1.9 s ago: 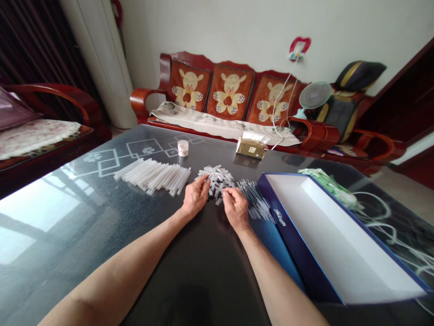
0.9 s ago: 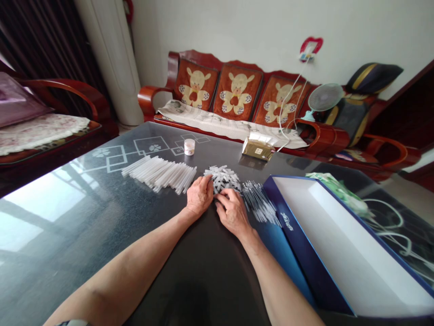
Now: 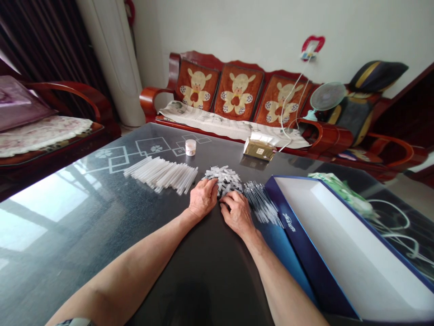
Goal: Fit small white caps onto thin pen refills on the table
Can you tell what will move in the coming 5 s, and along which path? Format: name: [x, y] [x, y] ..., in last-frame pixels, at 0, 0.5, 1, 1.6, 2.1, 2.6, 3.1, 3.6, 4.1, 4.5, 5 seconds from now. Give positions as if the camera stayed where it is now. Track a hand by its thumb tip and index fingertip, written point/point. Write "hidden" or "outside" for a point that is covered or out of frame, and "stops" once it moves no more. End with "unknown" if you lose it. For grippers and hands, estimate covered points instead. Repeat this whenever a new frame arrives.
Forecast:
translucent white pen barrel: hidden hidden hidden [226, 193] [226, 192] [226, 192] [228, 192] [258, 184] hidden hidden hidden
small white pen cap: hidden [227, 204] [236, 192] [235, 193] [235, 191] [231, 193] [232, 193] [277, 191] hidden hidden hidden
left hand: [216, 186]/[217, 181] [216, 187]/[218, 183] [222, 191]/[223, 187] [226, 198]/[227, 196] [226, 198]/[228, 199] [224, 196]/[226, 200] [225, 195]/[226, 195] [223, 193]/[227, 179] [207, 183]/[211, 178] [212, 187]/[217, 184] [199, 179]/[202, 178]
right hand: [223, 204]/[219, 202] [226, 205]/[225, 203] [239, 197]/[235, 191] [240, 197]/[233, 194] [237, 194]/[235, 189] [235, 192]/[233, 190] [233, 194]/[232, 193] [274, 191]/[270, 190] [295, 211]/[295, 217] [298, 201]/[298, 209] [246, 204]/[240, 202]

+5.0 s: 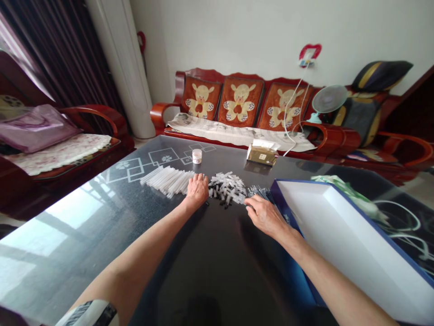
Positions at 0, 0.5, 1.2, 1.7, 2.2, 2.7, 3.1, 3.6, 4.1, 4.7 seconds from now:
translucent white pen barrel: hidden hidden [201, 184] [213, 176] [217, 187] hidden hidden hidden hidden hidden
thin pen refill: hidden hidden hidden hidden hidden hidden [248, 181] [244, 195] [239, 196] [232, 195]
left hand: [206, 185]/[208, 184] [200, 197]/[202, 199] [197, 193]/[200, 194] [221, 193]/[225, 187] [225, 195]/[228, 192] [226, 199]/[230, 193] [228, 197]/[228, 191] [226, 197]/[225, 195] [230, 201]/[231, 196] [227, 199]/[230, 193]
right hand: [249, 206]/[244, 205] [248, 211]/[245, 213] [235, 204]/[230, 202] [245, 199]/[241, 195] [250, 204]/[252, 207] [254, 203]/[254, 207] [252, 193]/[251, 190] [263, 190]/[256, 192] [250, 191]/[245, 193] [236, 195]/[236, 195]

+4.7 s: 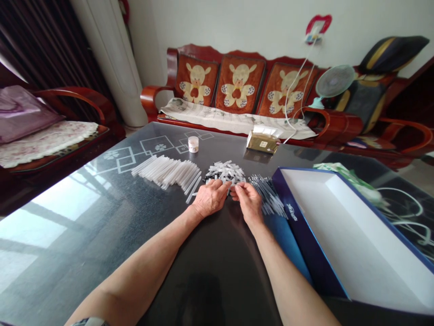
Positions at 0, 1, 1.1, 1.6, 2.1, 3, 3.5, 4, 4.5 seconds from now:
left hand: [227, 190]/[230, 183] [227, 189]/[228, 185] [226, 190]/[228, 186] [226, 191]/[226, 191] stops
right hand: [236, 186]/[236, 185] [232, 188]/[230, 185] [232, 188]/[230, 185] [231, 191]/[228, 186] [231, 188]/[229, 187] [234, 186]/[231, 194] stops

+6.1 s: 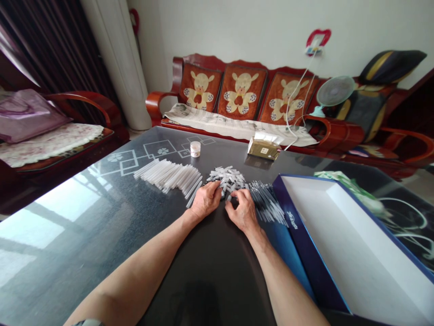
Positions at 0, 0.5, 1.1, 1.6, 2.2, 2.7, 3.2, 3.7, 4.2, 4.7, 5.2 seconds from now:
translucent white pen barrel: hidden hidden [226, 192] [226, 193] [226, 193] [226, 193] [229, 192] [306, 193] hidden hidden hidden
small white pen cap: hidden [230, 198] [242, 188] [239, 189] [234, 190] [232, 193] [233, 193] hidden hidden hidden hidden
left hand: [221, 188]/[223, 185] [221, 191]/[223, 187] [228, 198]/[229, 193] [228, 198]/[229, 196] [228, 197]/[224, 201] [227, 197]/[223, 199] [228, 198]/[228, 191] [219, 190]/[225, 179] [212, 180]/[216, 174] [197, 191]/[195, 192] [196, 196]/[198, 198]
right hand: [229, 201]/[229, 195] [228, 201]/[229, 195] [240, 191]/[244, 187] [239, 191]/[242, 188] [237, 191]/[234, 188] [235, 190]/[233, 189] [232, 198]/[229, 196] [315, 203]/[312, 204] [298, 208]/[294, 209] [301, 202]/[296, 203] [270, 203]/[262, 201]

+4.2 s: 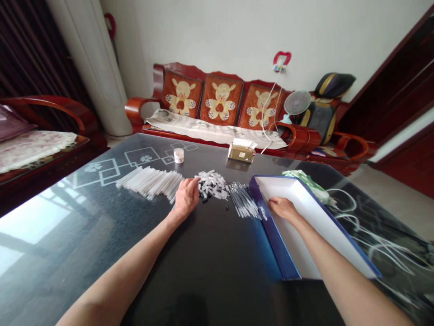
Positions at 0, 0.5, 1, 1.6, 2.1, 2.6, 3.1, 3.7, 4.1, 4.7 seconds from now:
translucent white pen barrel: hidden hidden [183, 189] [190, 185] [191, 197] [187, 201] stops
thin pen refill: hidden hidden hidden hidden [233, 192] [218, 192] [214, 196] [212, 195] hidden hidden
left hand: [195, 184]/[198, 178] [182, 195]/[180, 197] [181, 200]/[183, 201] [190, 201]/[195, 200] [200, 203]/[204, 201] [205, 199]/[204, 197] [206, 199]/[205, 198] [208, 200]/[208, 197] [205, 200]/[211, 193] [204, 200]/[210, 192]
right hand: [270, 202]/[267, 204] [271, 197]/[267, 199] [245, 200]/[239, 199] [230, 202]/[231, 200] [235, 192]/[235, 193] [233, 190]/[228, 191] [230, 190]/[224, 193] [223, 191]/[223, 192] [220, 193]/[217, 193] [223, 205]/[220, 204]

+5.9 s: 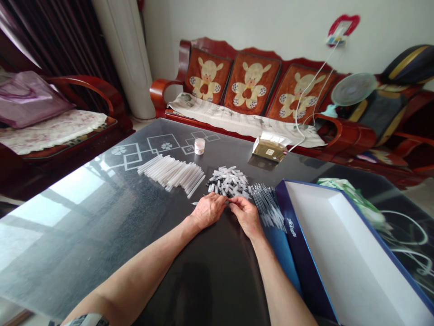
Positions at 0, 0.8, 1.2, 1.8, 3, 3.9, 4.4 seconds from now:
translucent white pen barrel: [209, 201] [212, 198] [213, 195] [213, 194] [214, 195] [214, 195] [219, 190]
left hand: [226, 204]/[226, 203] [226, 201]/[226, 201] [229, 199]/[228, 200] [229, 197]/[228, 197] [230, 199]/[229, 199] [230, 199]/[229, 199] [227, 192]/[223, 194]
right hand: [230, 204]/[230, 201] [232, 201]/[230, 198] [233, 197]/[231, 197] [231, 197]/[230, 197] [233, 196]/[231, 200] [232, 194]/[231, 203] [242, 191]/[237, 195]

